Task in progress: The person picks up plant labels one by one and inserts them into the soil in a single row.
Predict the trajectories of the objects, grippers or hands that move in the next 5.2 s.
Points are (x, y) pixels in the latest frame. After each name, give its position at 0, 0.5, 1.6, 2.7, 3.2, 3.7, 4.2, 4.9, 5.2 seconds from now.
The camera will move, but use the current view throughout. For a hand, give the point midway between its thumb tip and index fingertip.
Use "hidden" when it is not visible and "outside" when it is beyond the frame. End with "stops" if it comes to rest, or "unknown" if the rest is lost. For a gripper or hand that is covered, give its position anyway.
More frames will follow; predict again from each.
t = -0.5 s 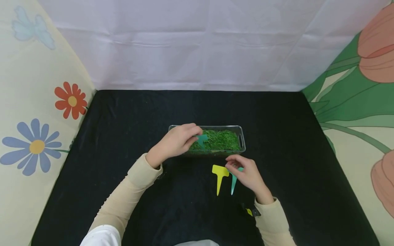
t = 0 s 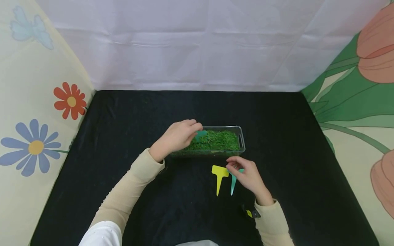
left hand: (208, 133) (207, 135) (209, 135) (209, 136) (210, 136) (210, 136) (210, 136) (212, 140) (214, 149)

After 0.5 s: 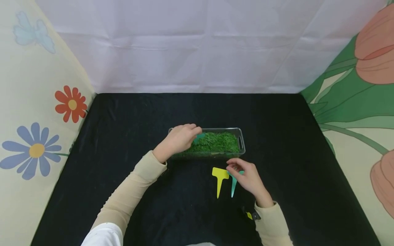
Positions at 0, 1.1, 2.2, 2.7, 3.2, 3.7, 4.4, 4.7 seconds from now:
left hand: (207, 136) (209, 137) (209, 137) (210, 137) (210, 137) (209, 137) (212, 142) (214, 151)

